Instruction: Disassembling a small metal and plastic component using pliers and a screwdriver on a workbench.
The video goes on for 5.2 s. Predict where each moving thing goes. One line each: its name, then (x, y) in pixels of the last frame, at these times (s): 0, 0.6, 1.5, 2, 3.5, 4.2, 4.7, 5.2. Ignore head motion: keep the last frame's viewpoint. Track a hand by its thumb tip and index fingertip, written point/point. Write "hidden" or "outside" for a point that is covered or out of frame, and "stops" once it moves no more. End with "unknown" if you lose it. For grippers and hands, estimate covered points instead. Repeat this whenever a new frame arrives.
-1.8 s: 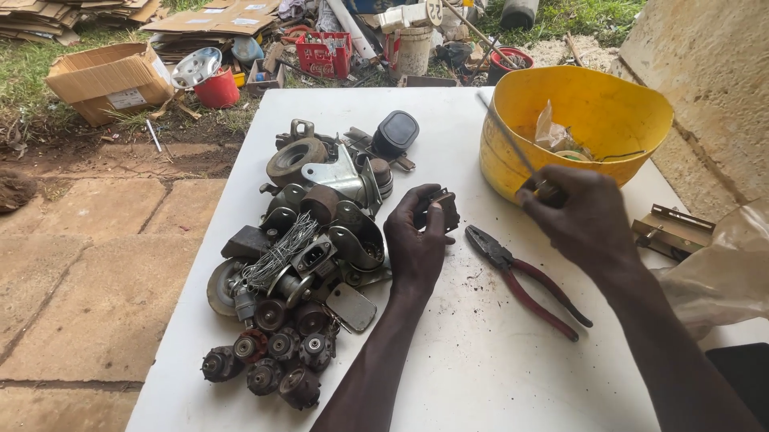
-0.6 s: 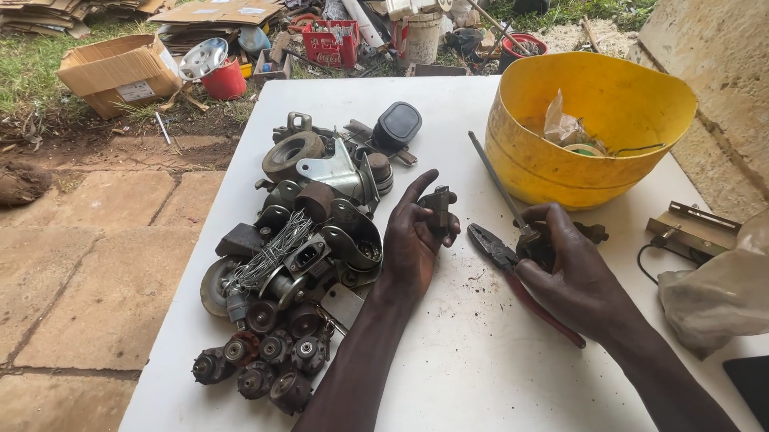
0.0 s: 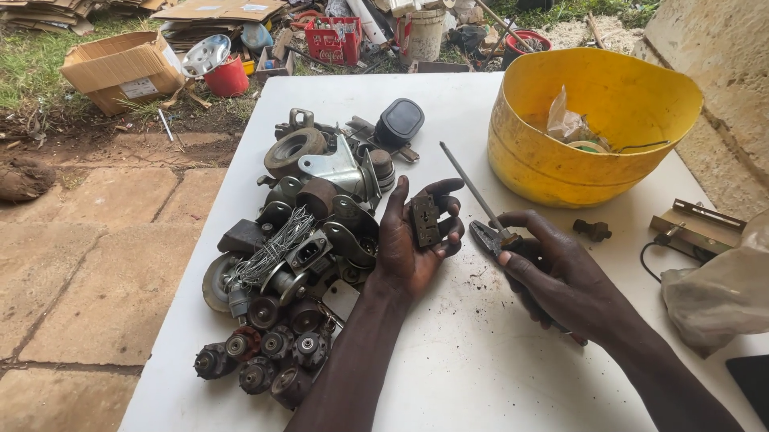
screwdriver with black and orange handle: (505, 235) (480, 229) (573, 286) (552, 258) (561, 277) (538, 281) (518, 282) (521, 279)
small metal and plastic component: (424, 221) (448, 207) (462, 219) (453, 270) hidden (431, 207) (434, 213) (437, 211)
left hand: (402, 176)/(461, 183) (463, 179)/(474, 199) (497, 213)/(497, 230) (475, 279)/(488, 275) (496, 274)/(504, 273) (412, 166)/(460, 176) (429, 177)/(452, 161) (433, 184)/(452, 159)
right hand: (501, 258)/(489, 231) (478, 260)/(470, 245) (575, 311)/(554, 277) (578, 272)/(559, 245) (585, 293)/(562, 261) (543, 314)/(526, 284) (540, 321)/(524, 274) (549, 322)/(529, 270)

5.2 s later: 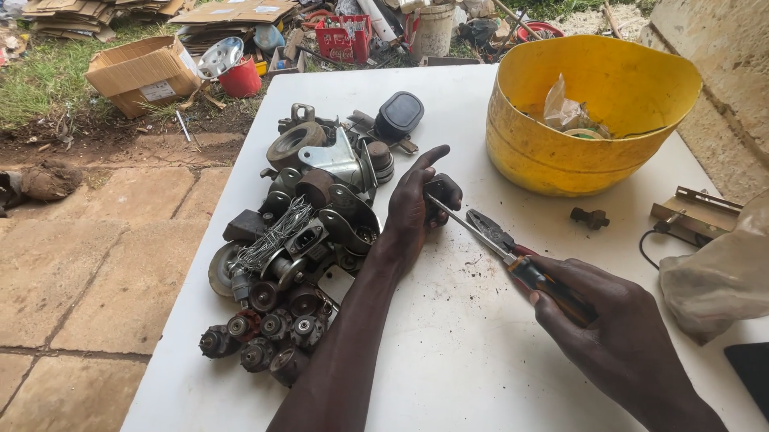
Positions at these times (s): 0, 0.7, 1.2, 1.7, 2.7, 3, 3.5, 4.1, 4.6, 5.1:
screwdriver with black and orange handle: (513, 262) (519, 262) (521, 263) (520, 262) (525, 262) (526, 262) (529, 257) (528, 259) stops
small metal and plastic component: (434, 198) (436, 199) (437, 198) (439, 198) (435, 200) (439, 196) (446, 190) stops
left hand: (428, 170)/(449, 147) (432, 173)/(452, 148) (433, 176)/(454, 149) (434, 175)/(459, 154) (434, 175)/(448, 152) (444, 163)/(474, 175) (452, 206)/(466, 186) (465, 190)/(464, 170) (453, 186)/(465, 178) (456, 192)/(466, 181)
right hand: (539, 302)/(520, 252) (543, 302)/(523, 254) (548, 300)/(532, 263) (544, 301)/(532, 254) (540, 298)/(527, 273) (542, 290)/(528, 270) (547, 286)/(530, 265) (548, 285)/(524, 282) (541, 284)/(510, 259) (545, 283)/(515, 257)

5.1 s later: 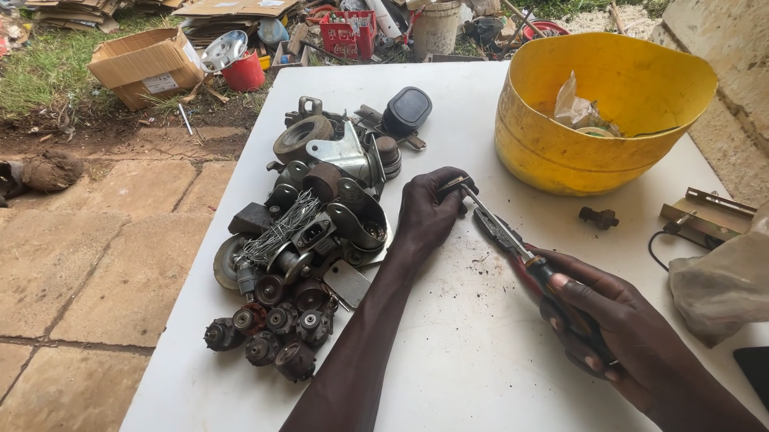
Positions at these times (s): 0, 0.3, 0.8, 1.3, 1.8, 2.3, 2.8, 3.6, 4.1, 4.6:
screwdriver with black and orange handle: (530, 260) (531, 263) (540, 258) (539, 255) (537, 254) (536, 235) (534, 238) (596, 199) (501, 193) (492, 216)
small metal and plastic component: (452, 185) (452, 186) (451, 186) (449, 185) (446, 185) (442, 183) (439, 181) (439, 181) (450, 211) (462, 235)
left hand: (463, 190)/(473, 180) (459, 192)/(473, 184) (461, 191)/(472, 182) (457, 189)/(473, 181) (458, 187)/(470, 181) (454, 186)/(465, 184) (451, 185)/(463, 182) (455, 180)/(463, 180) (465, 222)/(473, 207) (477, 250)/(491, 228)
right hand: (552, 282)/(522, 256) (544, 285)/(526, 253) (550, 296)/(565, 242) (561, 282)/(553, 278) (563, 284)/(559, 271) (588, 269)/(596, 243) (566, 276)/(586, 220) (601, 275)/(590, 215) (472, 212)/(480, 218) (472, 234)/(479, 239)

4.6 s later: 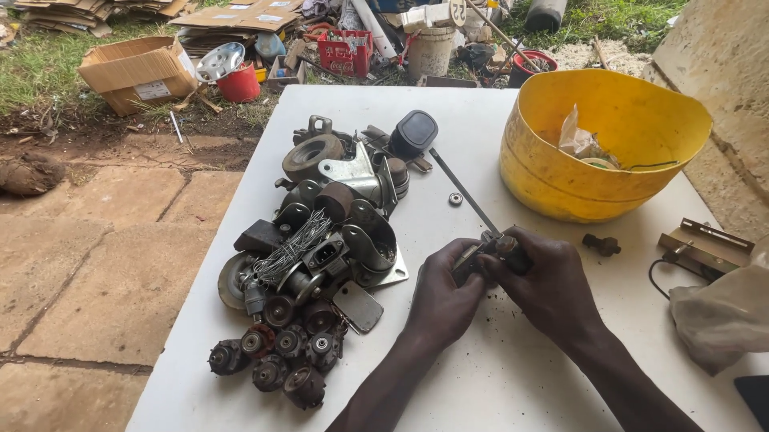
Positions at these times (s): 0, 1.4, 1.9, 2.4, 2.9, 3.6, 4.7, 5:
screwdriver with black and orange handle: (501, 239) (565, 192) (536, 260) (559, 249) (553, 256) (539, 265) (541, 260) (545, 252)
small metal and plastic component: (471, 257) (455, 241) (451, 228) (446, 223) (441, 207) stops
left hand: (486, 272)/(499, 250) (451, 260)/(458, 230) (450, 226)/(460, 210) (453, 222)/(458, 212) (447, 205)/(449, 197) (443, 213)/(453, 198) stops
right hand: (482, 257)/(488, 261) (570, 228)/(578, 191) (552, 294)/(539, 269) (584, 287)/(576, 255) (577, 284)/(570, 261) (557, 285)/(551, 299) (568, 278)/(585, 301) (562, 274)/(574, 262)

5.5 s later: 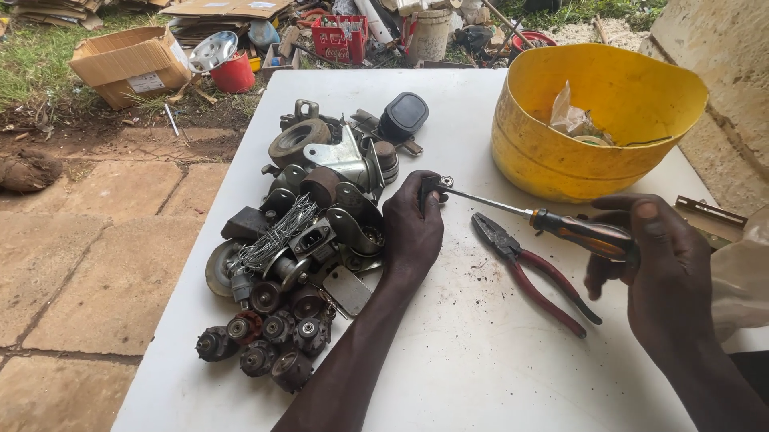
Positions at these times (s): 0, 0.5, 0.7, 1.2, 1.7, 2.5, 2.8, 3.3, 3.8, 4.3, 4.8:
screwdriver with black and orange handle: (537, 217) (538, 207) (537, 202) (532, 213) (532, 209) (566, 204) (575, 203) (615, 246) (604, 322) (624, 293) (631, 303)
small metal and plastic component: (430, 187) (429, 188) (429, 187) (431, 190) (432, 189) (431, 191) (435, 199) (440, 204) (495, 247) (456, 214) (448, 214)
tiny dark screw: hidden hidden hidden hidden hidden (456, 194) (460, 195) (466, 199) (519, 242) (532, 246) (544, 250)
left hand: (430, 196)/(439, 181) (430, 195)/(438, 180) (430, 195)/(438, 181) (432, 197)/(442, 182) (432, 196)/(441, 181) (435, 202)/(440, 181) (458, 199)/(459, 194) (471, 201)/(467, 202) (513, 240)/(514, 239) (477, 209)/(480, 191) (446, 212)/(454, 180)
right hand: (640, 203)/(598, 206) (635, 202)/(616, 212) (603, 239)/(622, 205) (584, 235)/(622, 188) (590, 253)/(601, 217) (635, 239)/(659, 201) (652, 229)/(687, 195) (744, 197)/(709, 198) (526, 250)/(526, 248) (559, 221)/(563, 227) (550, 228)/(554, 230)

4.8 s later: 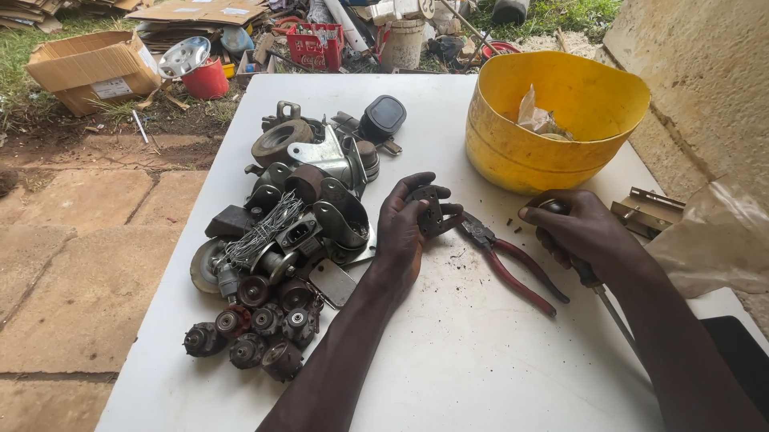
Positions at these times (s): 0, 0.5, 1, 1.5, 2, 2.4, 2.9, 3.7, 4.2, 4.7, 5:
screwdriver with black and orange handle: (594, 282) (560, 216) (519, 195) (526, 187) (530, 160) (524, 149) (495, 147) (498, 187) (502, 290) stops
left hand: (426, 205)/(433, 176) (435, 200)/(415, 174) (414, 210)/(408, 174) (419, 206)/(409, 170) (430, 201)/(412, 155) (431, 195)/(421, 171) (430, 197)/(426, 162) (444, 206)/(435, 174) (437, 213)/(452, 193) (443, 210)/(455, 199) (440, 210)/(456, 200)
right hand: (521, 218)/(524, 220) (660, 116)/(631, 134) (618, 154)/(626, 152) (622, 156)/(638, 155) (615, 171)/(596, 156) (595, 173)/(575, 153) (548, 190)/(534, 157) (516, 227)/(502, 191) (515, 320)/(495, 293) stops

